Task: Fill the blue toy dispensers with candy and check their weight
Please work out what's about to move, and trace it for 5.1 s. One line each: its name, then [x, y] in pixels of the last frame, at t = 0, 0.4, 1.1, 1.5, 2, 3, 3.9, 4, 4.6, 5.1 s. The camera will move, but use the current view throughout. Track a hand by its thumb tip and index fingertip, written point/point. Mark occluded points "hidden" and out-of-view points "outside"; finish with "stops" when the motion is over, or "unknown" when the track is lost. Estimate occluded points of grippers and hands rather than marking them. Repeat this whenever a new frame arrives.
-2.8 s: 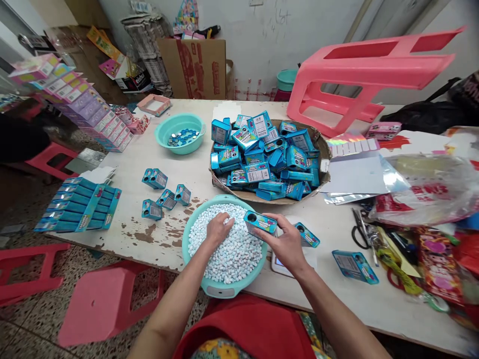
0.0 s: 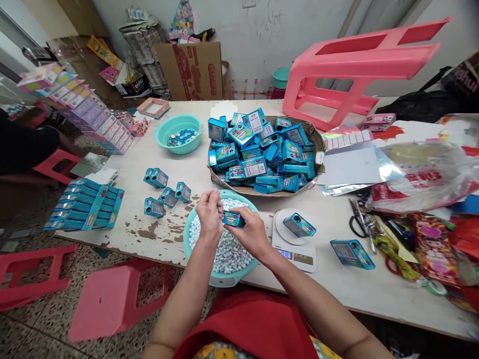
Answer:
blue toy candy dispenser: [233, 218] [287, 244] [367, 268] [361, 259] [351, 255] [362, 264] [363, 263] [365, 263] [374, 264] [364, 255]
left hand: [217, 190]/[216, 198] [227, 210]/[226, 213] [308, 217]/[314, 220] [308, 212]/[308, 210] [238, 216]/[240, 213] [298, 210]/[300, 210] [237, 209]/[235, 208] [257, 210]/[253, 212] [306, 216]/[313, 216] [264, 201]/[258, 205]
right hand: [227, 226]/[229, 213] [284, 254]/[287, 237] [368, 272]/[370, 263] [360, 263]/[363, 254] [348, 258]/[355, 249] [361, 265]/[365, 258] [361, 264]/[367, 257] [364, 264]/[368, 257] [375, 266]/[377, 259] [363, 257]/[367, 251]

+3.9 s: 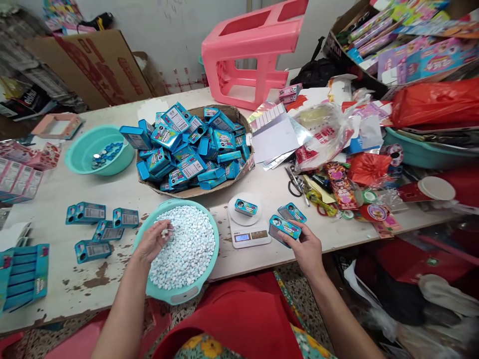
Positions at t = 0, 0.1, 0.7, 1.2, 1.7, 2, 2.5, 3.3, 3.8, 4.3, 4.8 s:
blue toy candy dispenser: [284, 228] [286, 228] [293, 226] [285, 221] [281, 222] [279, 225] [256, 217] [246, 207] stops
blue toy candy dispenser: [245, 207] [245, 207] [245, 207] [245, 207] [245, 207] [245, 206] [114, 252] [119, 250] stops
left hand: [170, 223]/[172, 222] [189, 218]/[189, 219] [240, 203]/[247, 200] [193, 206]/[192, 210] [223, 210]/[224, 202] [244, 209]/[246, 200] [117, 246]/[102, 247] [178, 226]/[177, 220] [182, 230]/[183, 230] [189, 228]/[187, 230] [164, 209]/[169, 220]
right hand: [281, 232]/[288, 222] [282, 231]/[289, 221] [290, 228]/[295, 220] [282, 225]/[288, 216] [276, 226]/[283, 217] [276, 228]/[282, 218] [253, 221]/[259, 211] [270, 220]/[271, 216] [261, 220]/[266, 212] [244, 213]/[251, 202] [241, 211]/[245, 203]

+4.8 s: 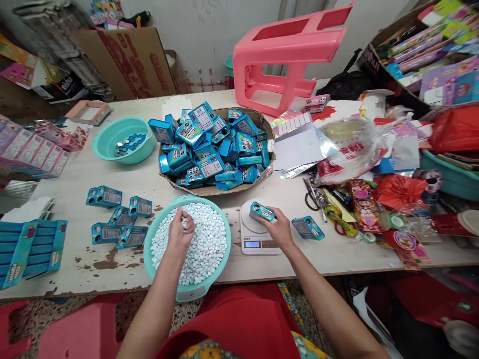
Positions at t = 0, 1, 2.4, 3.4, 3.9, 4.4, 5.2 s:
blue toy candy dispenser: [263, 212] [257, 218] [263, 213] [263, 213] [263, 213] [266, 213] [163, 201]
blue toy candy dispenser: [308, 228] [308, 228] [254, 237] [217, 240] [309, 241] [307, 241] [266, 214]
left hand: [185, 204]/[188, 214] [226, 182]/[228, 199] [165, 217]/[166, 226] [170, 212]/[175, 226] [172, 210]/[177, 217] [266, 209]/[261, 210] [156, 215]/[152, 214]
right hand: [260, 217]/[264, 208] [257, 222]/[259, 212] [252, 245]/[258, 231] [216, 254]/[219, 236] [314, 247]/[321, 235] [314, 244]/[319, 235] [265, 218]/[271, 209]

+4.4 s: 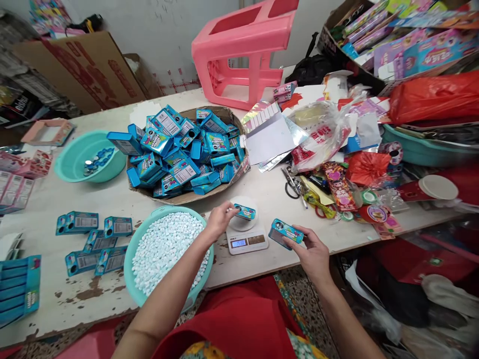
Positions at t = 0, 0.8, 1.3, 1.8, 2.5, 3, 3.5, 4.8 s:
blue toy candy dispenser: [244, 212] [135, 220] [92, 284] [98, 282] stops
blue toy candy dispenser: [287, 233] [245, 214] [244, 211] [244, 211] [244, 211] [244, 211] [244, 211] [205, 224]
left hand: [238, 211]/[235, 213] [118, 241]/[112, 241] [92, 291]/[77, 303] unknown
right hand: [287, 239]/[293, 227] [241, 220]/[247, 209] [272, 217]/[275, 213] [272, 220]/[275, 216] [285, 227]/[285, 225] [285, 226]/[285, 224] [276, 229]/[277, 226] [197, 236]/[199, 223]

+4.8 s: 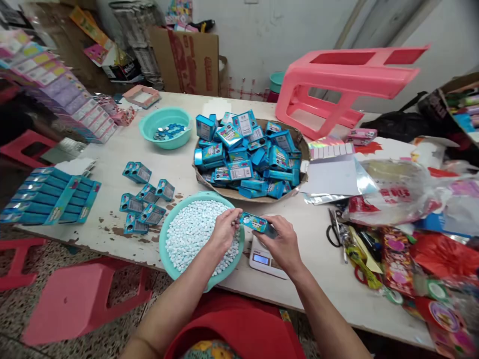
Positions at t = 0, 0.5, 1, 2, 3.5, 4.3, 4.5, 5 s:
blue toy candy dispenser: [254, 222] [204, 213] [170, 214] [108, 216] stops
blue toy candy dispenser: [240, 172] [240, 172] [235, 171] [246, 231] [211, 231] [209, 226] [219, 230] [222, 227]
left hand: [237, 206]/[242, 211] [197, 218]/[195, 204] unknown
right hand: [253, 231]/[258, 220] [214, 222]/[222, 201] [231, 177]/[229, 161] [237, 227]/[241, 221] [200, 240]/[203, 227] [201, 235]/[203, 222] [202, 241]/[208, 225] [210, 235]/[215, 222]

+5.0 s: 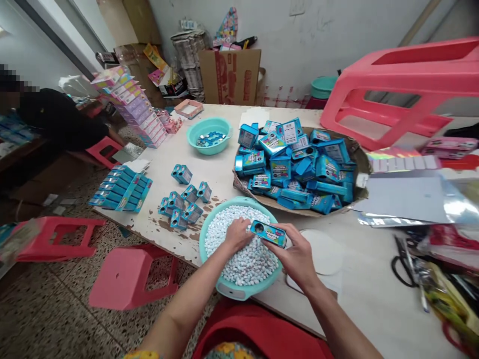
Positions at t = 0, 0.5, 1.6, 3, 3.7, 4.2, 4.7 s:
blue toy candy dispenser: [269, 234] [260, 235] [257, 237] [263, 235] [278, 235] [274, 233] [264, 234]
left hand: [253, 229]/[252, 227] [240, 208]/[240, 214] [242, 206]/[241, 210] [251, 202]/[255, 207] [258, 227]/[257, 226] [245, 209]/[246, 214] [245, 201]/[244, 210]
right hand: [266, 240]/[271, 228] [259, 243]/[262, 231] [255, 243]/[257, 231] [258, 240]/[261, 228] [277, 243]/[281, 230] [271, 241]/[275, 228] [259, 240]/[263, 228]

